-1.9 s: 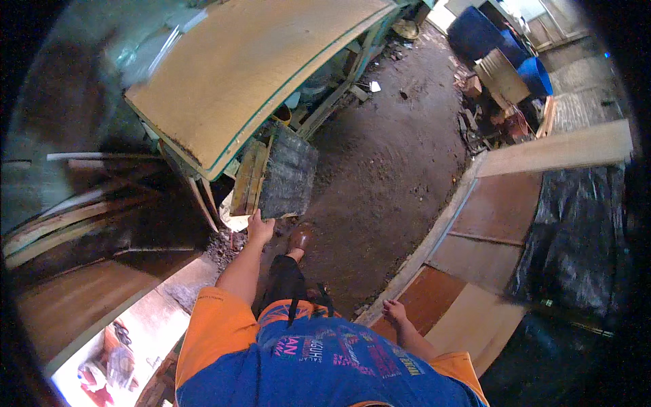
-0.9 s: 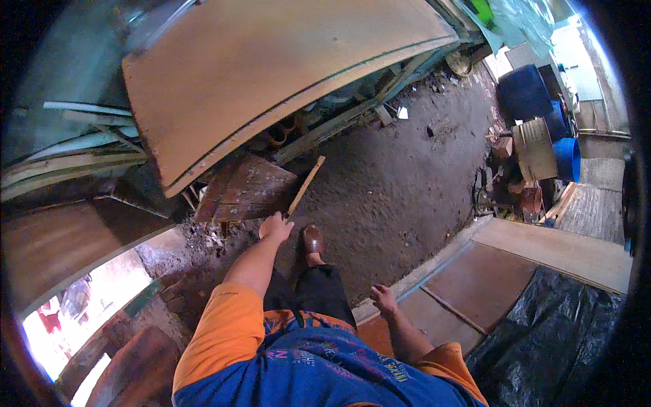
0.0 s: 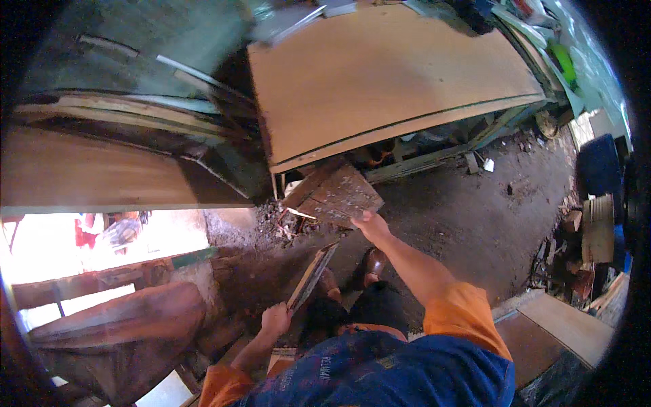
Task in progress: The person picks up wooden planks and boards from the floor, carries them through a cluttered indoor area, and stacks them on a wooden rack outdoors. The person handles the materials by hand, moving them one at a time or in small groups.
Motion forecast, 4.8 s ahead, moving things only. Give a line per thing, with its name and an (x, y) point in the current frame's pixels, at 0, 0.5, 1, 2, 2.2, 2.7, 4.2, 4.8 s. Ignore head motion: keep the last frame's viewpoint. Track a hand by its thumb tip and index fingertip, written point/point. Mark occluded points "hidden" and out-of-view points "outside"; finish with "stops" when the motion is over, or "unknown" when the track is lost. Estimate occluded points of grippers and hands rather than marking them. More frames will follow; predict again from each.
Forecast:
dark weathered wooden board: (311, 279) (265, 339) (271, 348) (278, 351) (282, 348) (292, 357) (184, 305) (149, 260)
reddish-brown speckled wooden board: (311, 187) (319, 193) (333, 209) (366, 242) (369, 237) (383, 250) (145, 246) (151, 220)
cracked tan speckled wooden board: (344, 197) (355, 192) (364, 204) (397, 230) (403, 225) hidden hidden hidden
left hand: (291, 311)/(284, 309) (259, 366)/(258, 363) (267, 377)/(263, 373) (289, 378)/(282, 379) (293, 379)/(287, 381) (302, 382)/(298, 387) (191, 328)/(192, 332) (149, 273)/(150, 278)
right hand: (351, 222)/(363, 214) (305, 185)/(342, 177) (329, 212)/(358, 196) (366, 241)/(379, 238) (374, 242)/(382, 242) (398, 245)/(407, 236) (149, 233)/(155, 222) (161, 213)/(167, 206)

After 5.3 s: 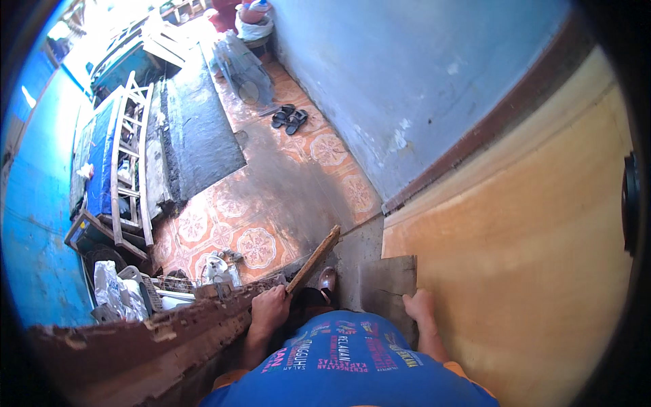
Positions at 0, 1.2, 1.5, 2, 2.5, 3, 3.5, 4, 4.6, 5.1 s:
dark weathered wooden board: (311, 265) (229, 195) (215, 182) (183, 148) (162, 121) (154, 111) (138, 89) (136, 70) (146, 59) (151, 42)
reddish-brown speckled wooden board: (389, 291) (335, 133) (309, 112) (256, 81) (224, 67) (207, 59) (185, 52) (180, 45) (179, 34) (184, 29)
left hand: (291, 295)/(282, 296) (222, 216)/(217, 223) (209, 199)/(205, 207) (178, 160)/(174, 166) (153, 129)/(149, 135) (147, 118)/(144, 122) (132, 94)/(129, 97) (127, 73)/(125, 76) (140, 63)/(138, 64) (144, 46)/(142, 47)
right hand: (405, 296)/(415, 297) (348, 126)/(354, 127) (321, 100)/(329, 100) (266, 69)/(273, 69) (231, 59)/(237, 59) (212, 51)/(217, 51) (191, 43)/(195, 43) (184, 41)/(188, 41) (183, 28)/(186, 28) (187, 24)/(191, 24)

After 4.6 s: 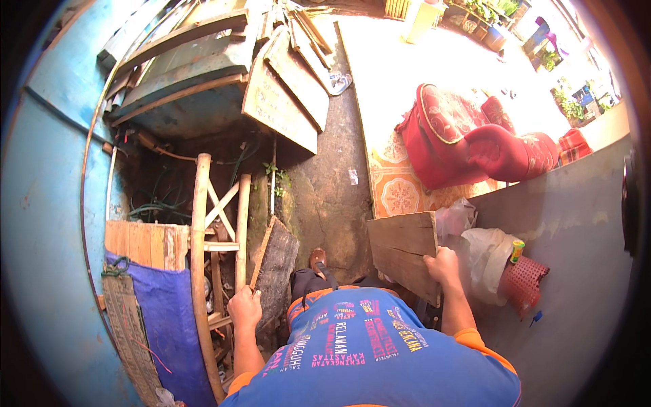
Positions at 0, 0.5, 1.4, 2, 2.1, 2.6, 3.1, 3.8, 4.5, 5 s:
dark weathered wooden board: (274, 269) (288, 157) (328, 49) (341, 13) (342, 7) outside outside outside outside outside
reddish-brown speckled wooden board: (404, 252) (403, 180) (402, 70) (408, 36) (407, 36) (409, 33) (404, 15) outside outside outside
left hand: (258, 293)/(251, 295) (263, 186)/(253, 187) (312, 59)/(304, 59) (328, 18)/(322, 17) (330, 12)/(324, 11) outside outside outside outside (301, 1)/(299, 2)
right hand: (426, 256)/(431, 253) (423, 184)/(428, 186) (419, 68)/(423, 73) (420, 34)/(423, 38) (417, 36)/(421, 40) (420, 32)/(425, 36) (415, 11)/(420, 14) outside outside outside

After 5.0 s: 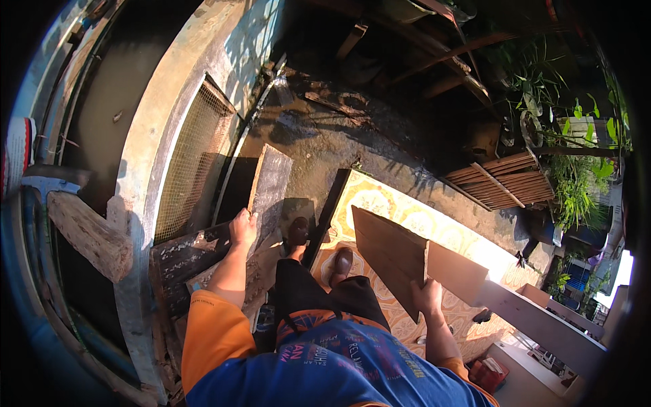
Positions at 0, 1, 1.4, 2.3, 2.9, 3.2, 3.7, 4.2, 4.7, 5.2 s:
dark weathered wooden board: (269, 195) (240, 188) (239, 187) (236, 182) stops
reddish-brown speckled wooden board: (392, 255) (363, 250) (358, 247) (325, 222) (307, 207) (304, 202) (291, 193) (257, 207) (249, 235) (240, 239)
cracked tan speckled wooden board: (397, 230) (361, 226) (355, 221) (339, 210) (315, 190) (312, 186) (307, 198) (307, 199) stops
left hand: (255, 214)/(248, 216) (209, 207)/(206, 199) (204, 211)/(202, 203) (291, 270)/(285, 262) (334, 256)/(309, 230) (321, 246)/(302, 223) (294, 234)/(279, 213) (246, 249)/(237, 236) (234, 279)/(224, 272) (221, 280)/(205, 276)
right hand: (414, 282)/(421, 280) (386, 278)/(393, 270) (382, 276)/(390, 265) (335, 240)/(347, 235) (307, 215)/(316, 214) (303, 207)/(312, 208) (306, 190)/(317, 204) (320, 206)/(319, 191) (321, 211)/(317, 192) (321, 217)/(317, 197)

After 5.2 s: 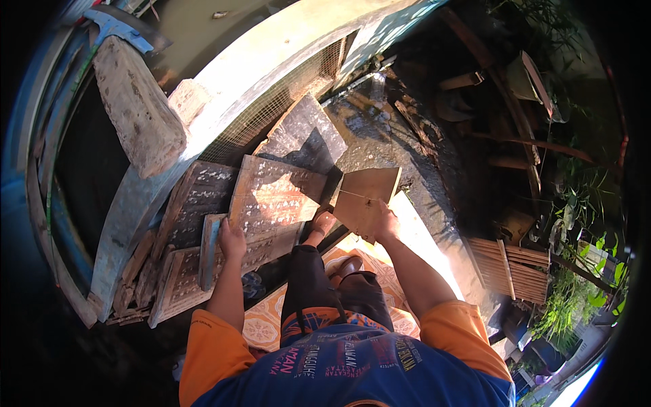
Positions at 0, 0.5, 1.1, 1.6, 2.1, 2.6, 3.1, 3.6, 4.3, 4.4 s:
cracked tan speckled wooden board: (365, 200) (370, 197) (387, 167) (412, 203) (424, 275) (437, 310) (412, 317) (392, 319) (401, 307) (401, 307)
left hand: (240, 229)/(224, 218) (251, 241)/(229, 225) (257, 274)/(240, 258) (266, 256)/(254, 238) (268, 257)/(259, 238) (259, 308)/(252, 292) (283, 327)/(273, 306) (272, 334)/(265, 314) (278, 350)/(266, 335) (278, 349)/(268, 335)
right hand: (374, 220)/(380, 200) (375, 215)/(382, 196) (404, 179)/(406, 167) (430, 229)/(430, 211) (429, 297)/(434, 280) (437, 327)/(441, 320) (405, 334)/(406, 328) (379, 345)/(379, 341) (404, 328)/(405, 325) (405, 325)/(408, 321)

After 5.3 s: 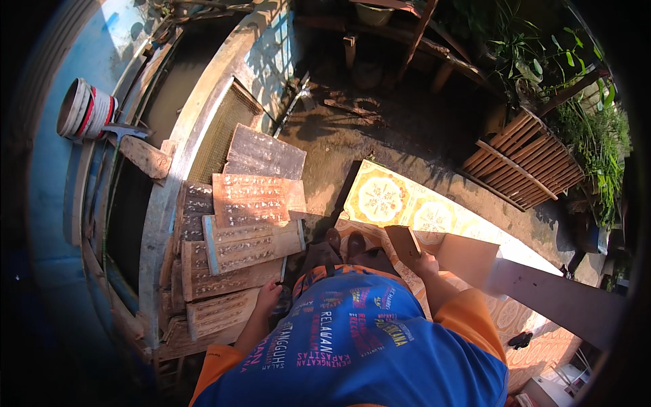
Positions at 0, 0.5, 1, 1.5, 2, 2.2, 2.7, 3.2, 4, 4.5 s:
cracked tan speckled wooden board: (404, 246) (409, 248) (404, 234) (390, 189) (345, 132) (335, 125) (315, 117) (292, 123) (284, 121) (284, 121)
left hand: (281, 286)/(276, 279) (284, 285)/(280, 280) (282, 283)/(278, 279) (280, 285)/(278, 284) (281, 303)/(279, 304) (305, 318)/(301, 319) (341, 335)/(335, 339) (372, 346)/(367, 353) (357, 328)/(351, 335) (331, 314)/(324, 314)
right hand: (419, 260)/(421, 257) (420, 257)/(426, 254) (416, 239)/(420, 238) (395, 188)/(396, 187) (340, 122)/(340, 123) (326, 114)/(327, 115) (300, 115)/(303, 118) (266, 113)/(273, 116) (385, 181)/(389, 181) (361, 189)/(368, 187)

